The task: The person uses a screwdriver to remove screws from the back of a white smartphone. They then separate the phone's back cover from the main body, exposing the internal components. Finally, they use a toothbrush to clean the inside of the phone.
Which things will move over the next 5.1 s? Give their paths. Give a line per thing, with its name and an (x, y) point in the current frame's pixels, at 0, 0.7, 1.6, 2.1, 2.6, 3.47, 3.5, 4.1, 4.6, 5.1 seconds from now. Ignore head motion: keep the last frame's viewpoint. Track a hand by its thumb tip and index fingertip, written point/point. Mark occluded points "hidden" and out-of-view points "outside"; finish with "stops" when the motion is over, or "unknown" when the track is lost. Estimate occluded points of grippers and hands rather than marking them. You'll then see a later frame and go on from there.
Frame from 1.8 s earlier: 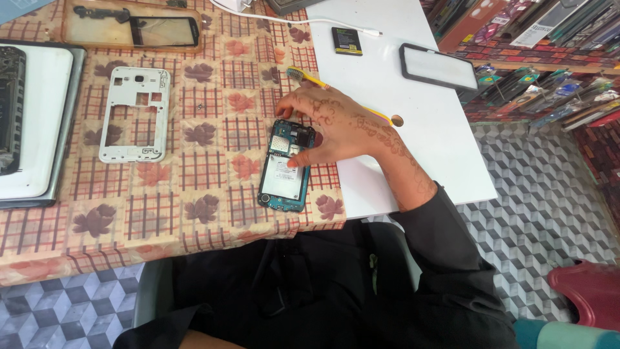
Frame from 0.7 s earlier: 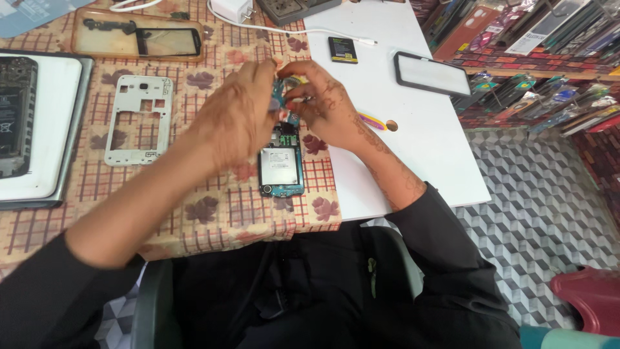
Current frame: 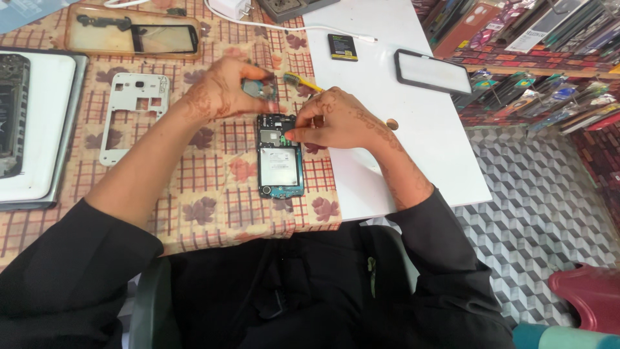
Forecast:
opened black smartphone body: (279, 155) (280, 152) (281, 144) (281, 143) (273, 138) stops
teal L-shaped flex circuit: (294, 189) (293, 185) (308, 191) (320, 189) (335, 179) (324, 177) (324, 177) (311, 186) (316, 186) (303, 189)
left hand: (273, 111)/(268, 82) (273, 133)/(267, 78) (272, 124)/(261, 74) (270, 125)/(262, 73) (261, 115)/(261, 65) stops
right hand: (289, 141)/(303, 138) (294, 145)/(304, 143) (298, 156)/(298, 140) (303, 148)/(297, 131) (309, 149)/(305, 134) (308, 138)/(301, 122) (308, 138)/(302, 123) (305, 146)/(304, 131) (307, 148)/(301, 131) (306, 151)/(305, 134)

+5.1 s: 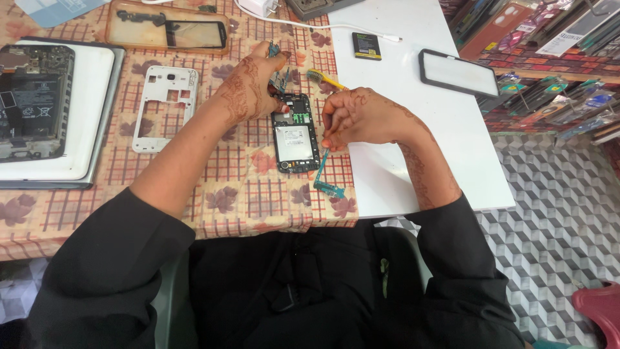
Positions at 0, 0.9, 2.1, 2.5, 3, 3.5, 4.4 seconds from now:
opened black smartphone body: (294, 133) (294, 133) (294, 133) (294, 133) (294, 133) (294, 133) (289, 102)
teal L-shaped flex circuit: (322, 184) (321, 179) (330, 164) stops
yellow and purple toothbrush: (335, 83) (335, 83) (347, 80) (342, 64) (348, 66) (342, 75) (317, 120)
left hand: (278, 110)/(285, 60) (280, 110)/(287, 61) (277, 84)/(279, 38) (275, 60)/(282, 45) (266, 52)/(273, 41) (262, 53)/(271, 41) (265, 58)/(266, 45)
right hand: (327, 146)/(327, 130) (328, 141)/(330, 126) (351, 89)/(360, 80) (337, 74)/(347, 57) (337, 73)/(337, 60) (338, 82)/(336, 70) (302, 143)/(305, 117)

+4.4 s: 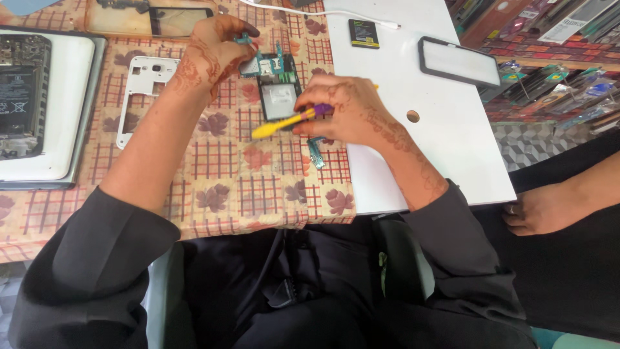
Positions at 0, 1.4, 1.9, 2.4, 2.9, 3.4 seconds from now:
teal phone motherboard: (262, 62) (282, 129) (280, 135) stops
yellow and purple toothbrush: (310, 113) (344, 71) (347, 72) stops
left hand: (256, 48)/(256, 34) (279, 113)/(277, 91) (274, 127)/(274, 97) (273, 125)/(276, 98) (273, 121)/(276, 98) (273, 120)/(275, 98)
right hand: (295, 138)/(298, 110) (344, 85)/(342, 66) (345, 85)/(346, 66) stops

